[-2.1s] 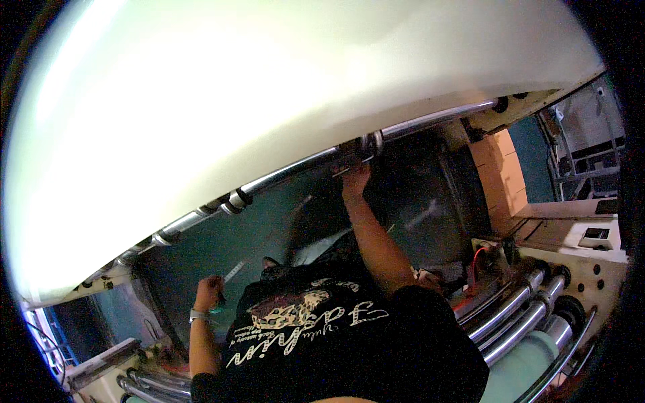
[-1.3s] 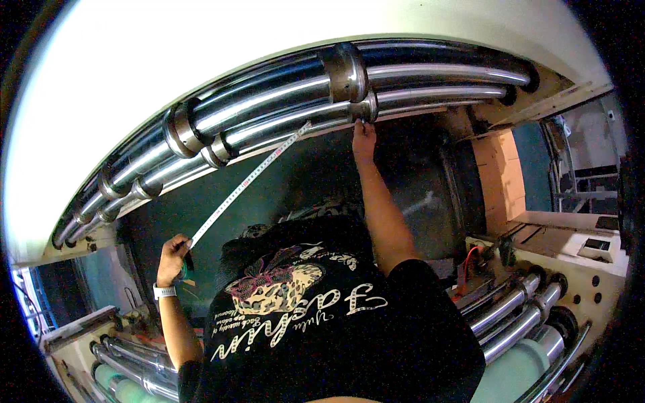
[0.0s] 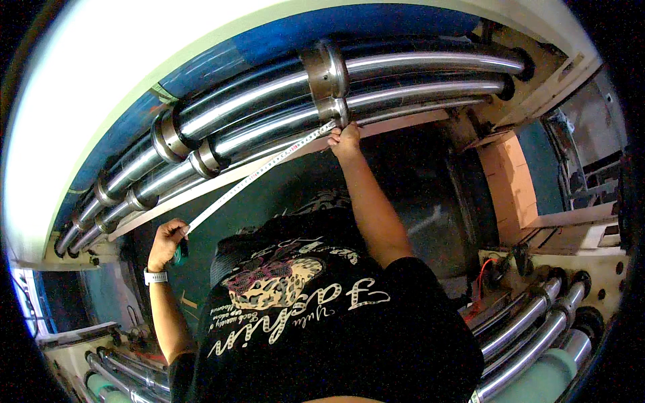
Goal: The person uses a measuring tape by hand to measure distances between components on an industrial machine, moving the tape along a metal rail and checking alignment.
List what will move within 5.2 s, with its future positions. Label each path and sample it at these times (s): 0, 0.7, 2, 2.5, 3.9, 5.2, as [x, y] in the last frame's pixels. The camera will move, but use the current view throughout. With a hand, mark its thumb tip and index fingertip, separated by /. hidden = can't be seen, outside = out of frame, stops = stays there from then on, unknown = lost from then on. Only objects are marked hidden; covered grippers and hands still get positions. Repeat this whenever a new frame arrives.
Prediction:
green measuring tape with white blade: [180, 249] [175, 226] [199, 186] [198, 186] [199, 185] [192, 190]
metal hex key: [334, 145] [333, 148] [370, 120] [372, 123] [375, 123] [362, 153]
left hand: [188, 228]/[187, 233] [184, 203]/[183, 208] [201, 166]/[203, 160] [201, 166]/[203, 162] [201, 167]/[203, 162] [197, 168]/[199, 165]
right hand: [354, 121]/[341, 128] [353, 124]/[341, 124] [362, 103]/[359, 107] [363, 103]/[362, 107] [365, 104]/[365, 105] [370, 121]/[363, 127]

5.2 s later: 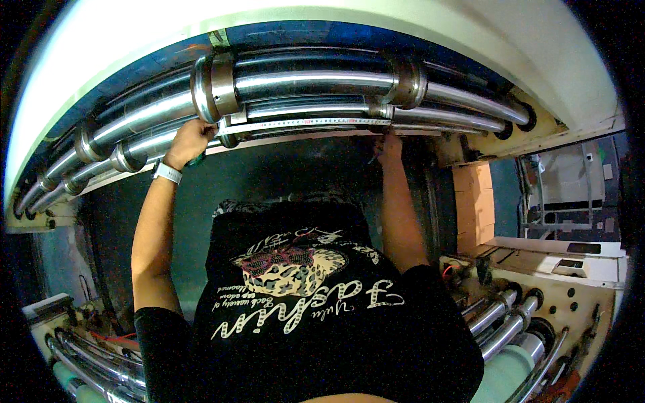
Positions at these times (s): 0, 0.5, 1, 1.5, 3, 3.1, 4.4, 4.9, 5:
metal hex key: [379, 154] [401, 134] [404, 135] [407, 133] [365, 144] [365, 144] [405, 135] stops
right hand: [394, 127]/[386, 130] [400, 119]/[399, 122] [402, 117]/[403, 119] [404, 117]/[404, 119] [383, 122]/[375, 129] [383, 122]/[375, 128] [407, 118]/[407, 123] stops

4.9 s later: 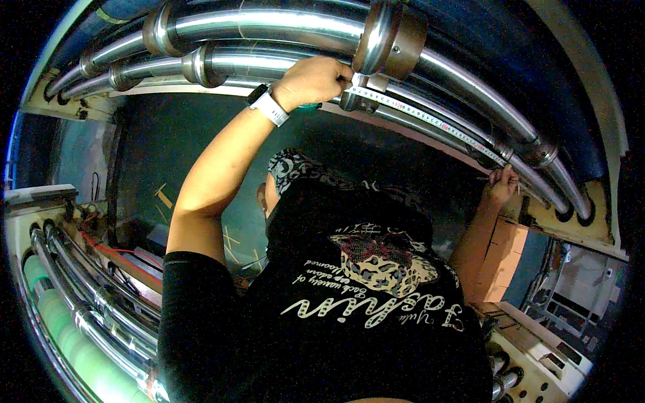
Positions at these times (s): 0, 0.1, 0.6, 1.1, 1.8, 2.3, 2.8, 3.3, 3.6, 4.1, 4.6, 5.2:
green measuring tape with white blade: [310, 105] [310, 104] [311, 106] [319, 111] [313, 108] [316, 113] [316, 112] [313, 111] [309, 107] [222, 212] [208, 238] [202, 229]
metal hex key: [502, 180] [502, 180] [502, 181] [504, 180] [500, 179] [505, 184] [511, 185] [506, 185] [493, 179] [483, 184] [489, 175] [488, 169]
left hand: [346, 85]/[351, 81] [345, 85]/[350, 82] [346, 87]/[350, 82] [341, 91]/[348, 86] [337, 85]/[342, 81] [341, 88]/[348, 84] [343, 87]/[348, 84] [341, 88]/[344, 84] [342, 89]/[341, 85] [244, 189]/[242, 188] [224, 216]/[220, 217] [218, 209]/[215, 209]
right hand: [510, 166]/[507, 174] [510, 166]/[507, 174] [509, 165]/[506, 172] [506, 167]/[507, 167] [511, 164]/[511, 164] [520, 173]/[516, 168] [509, 171]/[515, 162] [513, 169]/[508, 166] [504, 162]/[503, 161] [478, 184]/[477, 179] [480, 169]/[480, 165] [481, 172]/[480, 171]

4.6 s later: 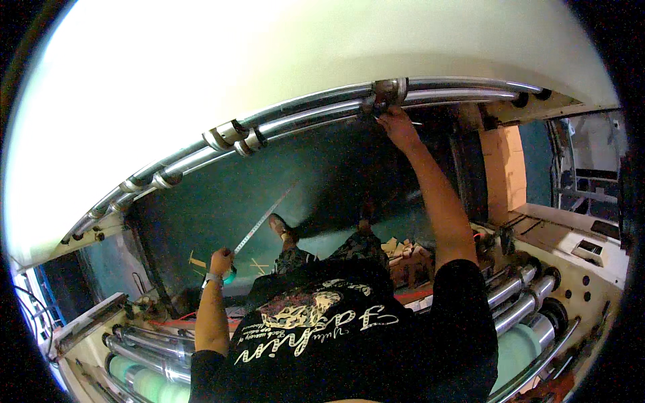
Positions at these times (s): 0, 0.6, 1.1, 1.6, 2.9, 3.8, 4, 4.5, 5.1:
green measuring tape with white blade: [229, 273] [223, 270] [223, 267] [214, 270] [201, 246] [222, 235] [208, 223] [209, 228] [183, 187]
metal hex key: [395, 121] [389, 118] [398, 114] [363, 127] [322, 296] [266, 336] [264, 349] hidden hidden
left hand: [231, 254]/[230, 256] [226, 252]/[224, 253] [227, 250]/[224, 248] [217, 250]/[216, 254] [213, 240]/[209, 239] [232, 234]/[229, 233] [217, 223]/[215, 222] [221, 223]/[223, 221] [198, 168]/[199, 163]
right hand: [382, 122]/[382, 118] [382, 125]/[384, 123] [384, 115]/[398, 100] [369, 123]/[368, 118] [320, 273]/[329, 274] [267, 323]/[273, 327] [260, 329]/[265, 333] [309, 265]/[316, 263] [404, 115]/[407, 112]

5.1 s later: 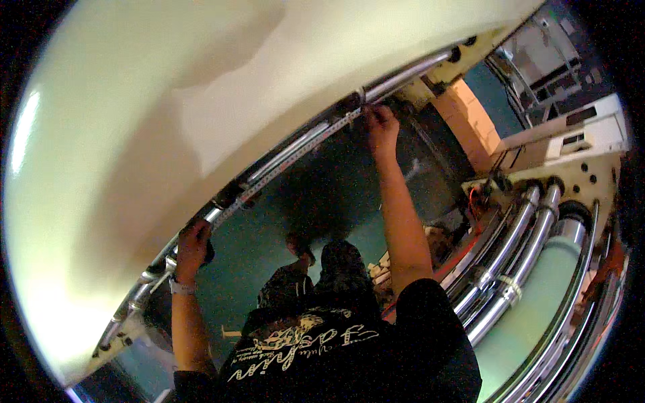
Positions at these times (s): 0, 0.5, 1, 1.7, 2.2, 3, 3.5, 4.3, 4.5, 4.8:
green measuring tape with white blade: [205, 252] [205, 246] [211, 226] [218, 220] [220, 216] [145, 303] [150, 298] [151, 297] [145, 309] [121, 340]
left hand: [210, 232]/[208, 227] [206, 217]/[202, 205] [209, 196]/[206, 192] [209, 193]/[208, 184] [209, 191]/[207, 180] [143, 282]/[140, 276] [141, 278]/[138, 273] [139, 280]/[137, 274] [135, 294]/[134, 288] [119, 325]/[118, 320]
right hand: [368, 114]/[369, 111] [362, 93]/[363, 84] [362, 93]/[364, 85] [378, 79]/[374, 79] [376, 81]/[373, 81] [237, 169]/[241, 158] [236, 169]/[245, 164] [238, 166]/[246, 163] [221, 188]/[227, 182] [163, 244]/[168, 235]

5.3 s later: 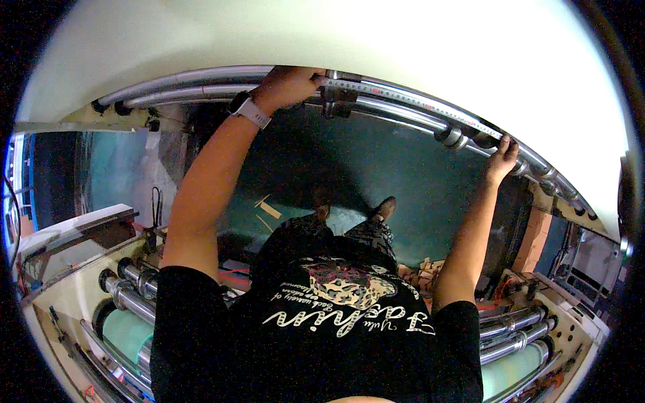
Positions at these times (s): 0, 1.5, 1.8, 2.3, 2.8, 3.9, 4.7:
green measuring tape with white blade: [295, 102] [462, 178] [512, 180] [507, 164] [505, 159] stops
left hand: [324, 81]/[320, 73] [485, 177]/[483, 171] [526, 172]/[525, 167] [538, 164]/[535, 158] stops
right hand: [506, 137]/[505, 135] [548, 200]/[547, 201] [570, 198]/[567, 200] [573, 193]/[573, 190] stops

